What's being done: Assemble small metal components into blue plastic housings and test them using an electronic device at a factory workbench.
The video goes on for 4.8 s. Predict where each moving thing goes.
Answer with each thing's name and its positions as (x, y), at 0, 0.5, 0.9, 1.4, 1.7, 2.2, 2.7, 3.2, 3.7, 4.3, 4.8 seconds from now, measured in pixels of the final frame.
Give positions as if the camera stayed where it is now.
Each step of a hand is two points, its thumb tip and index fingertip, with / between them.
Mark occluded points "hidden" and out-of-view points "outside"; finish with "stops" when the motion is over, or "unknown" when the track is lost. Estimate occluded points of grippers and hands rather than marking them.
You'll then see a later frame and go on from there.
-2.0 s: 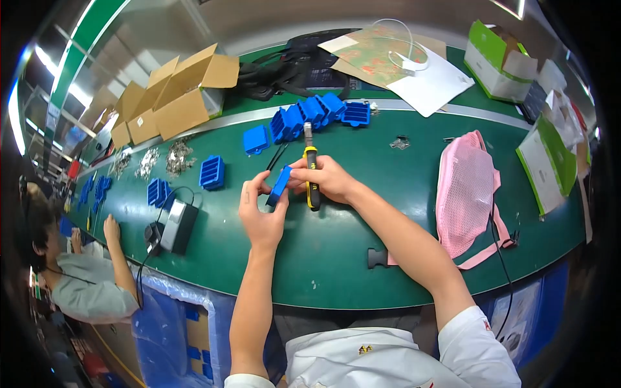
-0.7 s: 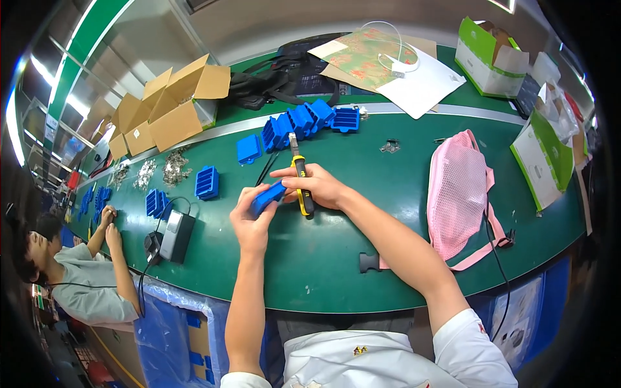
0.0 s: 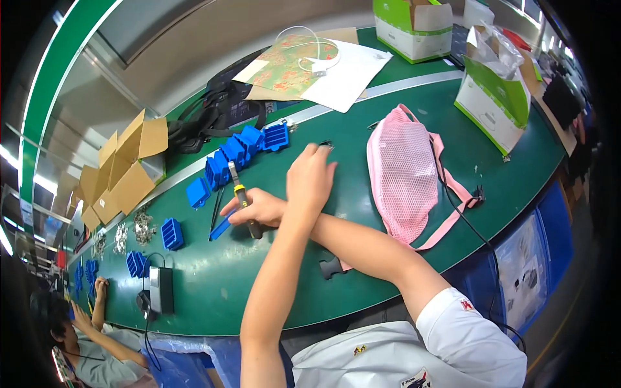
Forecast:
yellow and black pliers: (243, 199) (247, 198) (246, 198) (250, 195) (257, 191) (253, 189) (237, 184) (241, 172) (239, 179) (254, 185) (256, 190)
blue plastic housing: (223, 226) (227, 222) (226, 221) (229, 216) (234, 207) (230, 207) hidden hidden hidden (234, 206) (233, 210)
small metal contact: hidden (357, 174) (352, 193) (210, 216) hidden hidden hidden hidden hidden hidden (226, 213)
left hand: (331, 166)/(327, 158) (351, 171)/(349, 166) (342, 196)/(339, 188) (209, 226)/(200, 224) (200, 226)/(197, 224) (207, 211)/(204, 212) (194, 207)/(191, 205) (211, 216)/(210, 211) (208, 216)/(208, 212) (219, 216)/(218, 212) (220, 219)/(219, 212)
right hand: (230, 222)/(225, 216) (235, 218)/(230, 213) (241, 226)/(226, 210) (240, 220)/(229, 204) (245, 215)/(234, 195) (235, 212)/(230, 197) (228, 217)/(222, 202) (229, 214)/(224, 196) (229, 213)/(225, 195) (237, 209)/(232, 195) (242, 212)/(234, 196)

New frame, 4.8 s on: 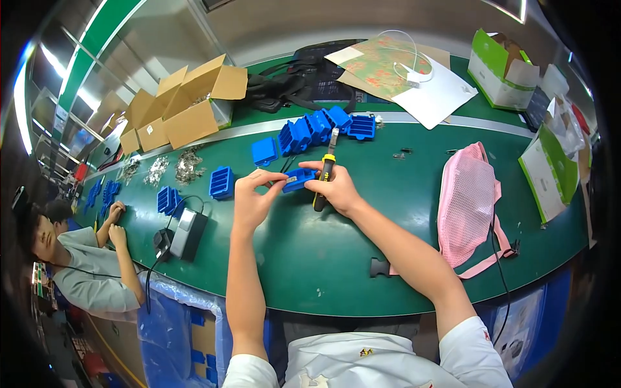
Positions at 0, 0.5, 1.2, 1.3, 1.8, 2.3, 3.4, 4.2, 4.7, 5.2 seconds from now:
blue plastic housing: (299, 179) (302, 168) (302, 167) (302, 169) (306, 172) (309, 171) (307, 173) (293, 189) stops
left hand: (283, 183)/(285, 176) (285, 183)/(287, 176) (292, 179)/(288, 161) (297, 180)/(292, 162) (306, 182)/(301, 166) (305, 179)/(300, 169) (410, 166)/(410, 163) (287, 176)/(288, 169) (283, 179)/(286, 173) (287, 182)/(291, 177)
right hand: (307, 184)/(301, 166) (313, 186)/(308, 161) (312, 165)/(310, 150) (315, 164)/(310, 154) (319, 166)/(312, 158) (318, 165)/(310, 157) (316, 168)/(311, 162) (301, 186)/(303, 181) stops

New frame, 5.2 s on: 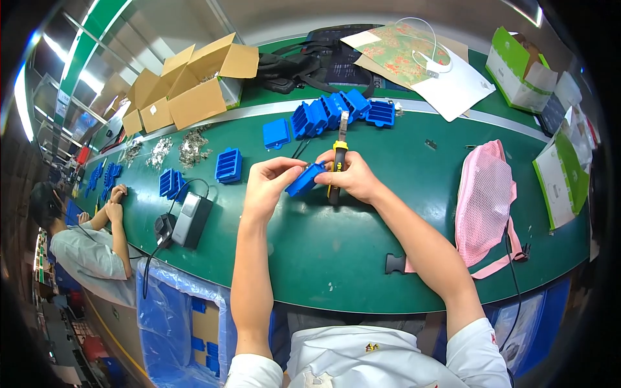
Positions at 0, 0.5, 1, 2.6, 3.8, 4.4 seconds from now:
yellow and black pliers: (340, 157) (339, 155) (347, 152) (338, 158) (319, 180) (320, 182)
blue plastic housing: (305, 179) (304, 168) (326, 161) (264, 153) (273, 157) (276, 156)
left hand: (301, 169)/(305, 164) (314, 174)/(310, 156) (316, 172)/(318, 154) (275, 156)/(263, 141) (283, 156)/(279, 144) (284, 156)/(280, 143)
right hand: (316, 179)/(316, 167) (318, 171)/(315, 158) (328, 168)/(326, 156) (332, 172)/(327, 177) (320, 199)/(312, 205) (310, 195)/(309, 206)

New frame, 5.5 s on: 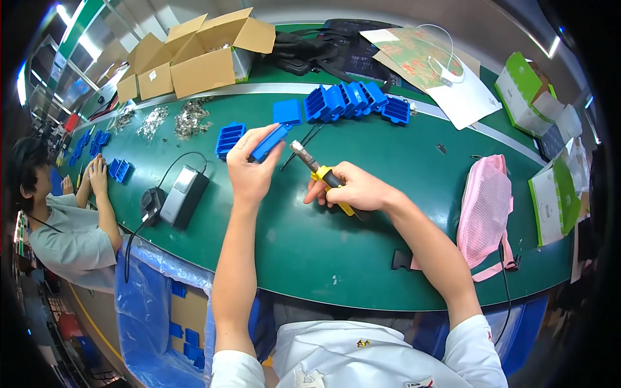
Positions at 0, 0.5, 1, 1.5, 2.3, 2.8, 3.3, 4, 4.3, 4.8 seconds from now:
yellow and black pliers: (325, 178) (324, 178) (318, 195) (322, 191) (325, 191) (325, 191) (337, 176) (332, 177) (334, 176) (336, 173)
blue plastic housing: (270, 143) (279, 147) (233, 142) (281, 151) (290, 154) (288, 153) (264, 148) (233, 134) (235, 134) (125, 177)
stack of blue plastic housings: (230, 141) (230, 141) (230, 141) (230, 141) (230, 141) (230, 141) (230, 141) (230, 141) (237, 143) (129, 182)
left hand: (282, 143)/(276, 126) (288, 150)/(289, 130) (242, 140)/(235, 125) (293, 157)/(293, 130) (296, 159)/(302, 134) (295, 158)/(300, 133) (275, 148)/(271, 131) (249, 152)/(231, 133) (241, 146)/(226, 133) (141, 183)/(122, 182)
right hand: (330, 198)/(312, 202) (323, 199)/(315, 205) (324, 215)/(310, 221) (330, 211)/(315, 212) (315, 209)/(321, 221) (321, 208)/(319, 219) (339, 193)/(320, 200) (325, 191)/(314, 198) (328, 190)/(318, 198) (329, 184)/(319, 192)

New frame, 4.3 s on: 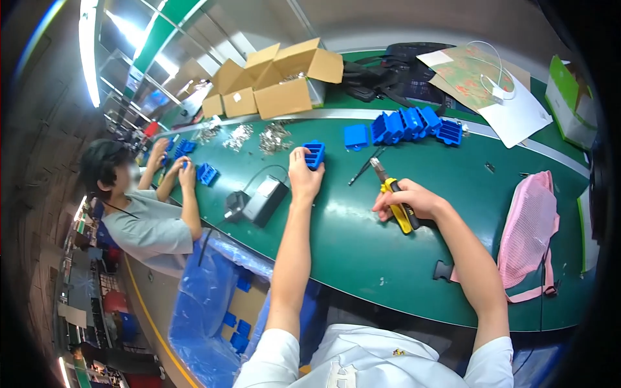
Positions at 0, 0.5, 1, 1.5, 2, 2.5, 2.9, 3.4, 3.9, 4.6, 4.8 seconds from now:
yellow and black pliers: (393, 192) (395, 189) (396, 190) (406, 175) (425, 153) (393, 145) (403, 146) (394, 142) (395, 144) (412, 144) (415, 145)
blue plastic housing: (313, 153) (213, 181) (219, 196) stops
stack of blue plastic housings: (314, 161) (217, 186) (221, 203) stops
left hand: (318, 164)/(305, 152) (227, 188)/(209, 185) (219, 186)/(205, 188) (351, 137)/(351, 130) (418, 184)/(416, 164) (372, 154)/(373, 147) (383, 156)/(381, 151) (374, 149)/(371, 147) (382, 157)/(378, 152) (395, 163)/(391, 157) (393, 163)/(388, 158)
right hand: (387, 203)/(379, 210) (389, 198)/(381, 206) (388, 198)/(381, 206) (394, 175)/(391, 189) (419, 155)/(416, 146) (413, 169)/(412, 162) (408, 168)/(406, 159) (411, 164)/(406, 156) (413, 164)/(408, 159) (420, 156)/(416, 157) (418, 160)/(414, 160)

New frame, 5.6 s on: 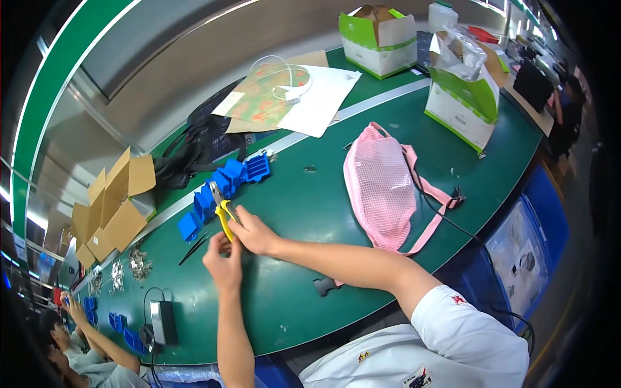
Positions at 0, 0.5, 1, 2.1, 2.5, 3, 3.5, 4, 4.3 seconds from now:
yellow and black pliers: (225, 212) (223, 207) (213, 217) (222, 216) (223, 217) (231, 218) (228, 213) stops
left hand: (228, 239)/(222, 235) (225, 240)/(216, 232) (213, 246)/(205, 236) (222, 237)/(217, 233) (223, 236)/(219, 233) (237, 237)/(233, 236) (231, 233)/(230, 235) (220, 232)/(218, 233) (221, 235)/(217, 230)

